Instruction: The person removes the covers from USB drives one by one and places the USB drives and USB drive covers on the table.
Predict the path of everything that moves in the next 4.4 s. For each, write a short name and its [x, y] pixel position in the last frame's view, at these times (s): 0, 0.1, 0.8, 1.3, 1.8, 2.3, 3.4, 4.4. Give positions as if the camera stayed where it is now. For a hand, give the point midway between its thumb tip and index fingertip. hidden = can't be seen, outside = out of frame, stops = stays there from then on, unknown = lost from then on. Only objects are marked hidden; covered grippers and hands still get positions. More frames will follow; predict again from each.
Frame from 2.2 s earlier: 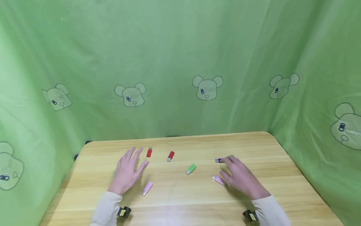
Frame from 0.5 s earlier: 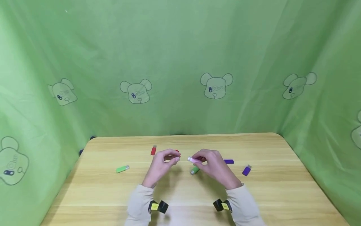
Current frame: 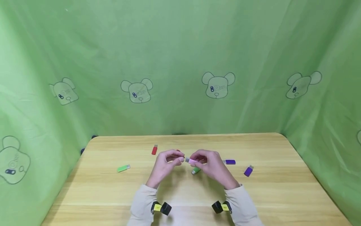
pink USB drive: [192, 161] [192, 161] [190, 161] [189, 162] [190, 162] [194, 162] [196, 153] [196, 153]
clear USB cover: [187, 159] [186, 159] [185, 159] [184, 160] [185, 160] [174, 157] [174, 158] [187, 156]
left hand: [192, 157] [193, 158] [194, 158] [193, 158] [193, 158] [183, 155] [182, 157] [197, 154]
right hand: [199, 161] [198, 160] [197, 160] [196, 160] [196, 161] [201, 162] [204, 148] [220, 147]

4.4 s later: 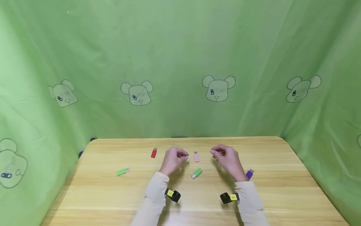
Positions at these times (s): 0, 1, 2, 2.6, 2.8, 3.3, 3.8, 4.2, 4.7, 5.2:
purple USB drive: [230, 165] [230, 165] [229, 165] [226, 164] [222, 163] [208, 161] [192, 165] [191, 166] stops
clear USB cover: [225, 165] [225, 165] [224, 165] [221, 164] [219, 161] [205, 156] [189, 161] [187, 163] [187, 164] [184, 164]
left hand: [197, 157] [200, 154] [172, 147] [174, 149] [176, 149] [181, 152] [193, 159] [195, 161] stops
right hand: [220, 150] [240, 158] [234, 164] [232, 165] [229, 164] [216, 159] [200, 162] [197, 165] [196, 167] [195, 167]

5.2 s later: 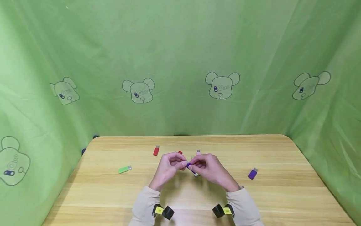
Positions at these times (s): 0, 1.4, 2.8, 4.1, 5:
purple USB drive: [191, 167] [193, 172] [212, 155] stops
clear USB cover: [186, 163] hidden [180, 160] hidden [208, 157]
right hand: [198, 166] [201, 170] [219, 150] [257, 155] [265, 166]

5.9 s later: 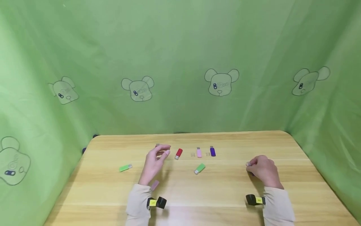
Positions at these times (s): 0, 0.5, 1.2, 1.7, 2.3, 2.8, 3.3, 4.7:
purple USB drive: [249, 164] [231, 153] [201, 159] [198, 160] [196, 161] [195, 162] [195, 162] [224, 150]
clear USB cover: [247, 164] [227, 149] [194, 158] [192, 159] [190, 159] [189, 159] [180, 155] [176, 157]
left hand: [179, 149] [182, 148] [202, 154] [201, 156] [199, 156] [198, 156] [187, 152] [185, 152]
right hand: [256, 165] [235, 152] [206, 159] [203, 161] [201, 161] [201, 160] [203, 161] [232, 150]

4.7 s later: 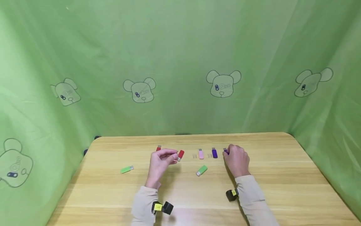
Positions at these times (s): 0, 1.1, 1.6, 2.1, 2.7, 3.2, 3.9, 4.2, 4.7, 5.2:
red USB drive: [180, 154] [180, 154] [180, 154] [180, 154] [180, 154] [179, 157] [177, 151] [186, 151] [194, 154] [192, 155]
clear USB cover: [178, 159] hidden hidden [222, 155] stops
clear USB cover: hidden [179, 160] [179, 160] [179, 160] [179, 160] [178, 159] [175, 152] [182, 151] [189, 152] [186, 154]
left hand: [186, 153] [233, 153] [234, 154] [212, 140] [181, 137] [173, 139] [168, 140] [170, 141] [181, 144] [195, 151]
right hand: [234, 152] [248, 150] [250, 149] [244, 147] [201, 155] [186, 157] [184, 152] [191, 152] [199, 154] [197, 155]

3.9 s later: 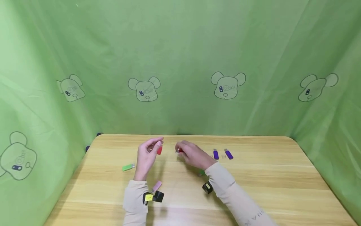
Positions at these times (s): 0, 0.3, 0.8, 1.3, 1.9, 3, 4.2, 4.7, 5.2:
red USB drive: [180, 151] [189, 151] [197, 155] [195, 156] [193, 156] [193, 158] hidden hidden [188, 155]
clear USB cover: [177, 152] [184, 151] [191, 153] [188, 154] [187, 154] [182, 152] [167, 151] [171, 154] [182, 159]
left hand: [171, 140] [173, 141] [184, 145] [197, 152] [196, 152] [188, 150] [176, 148] [179, 152] [191, 156]
right hand: [186, 152] [193, 152] [201, 154] [199, 156] [198, 156] [200, 158] [196, 151] [195, 149] [211, 149]

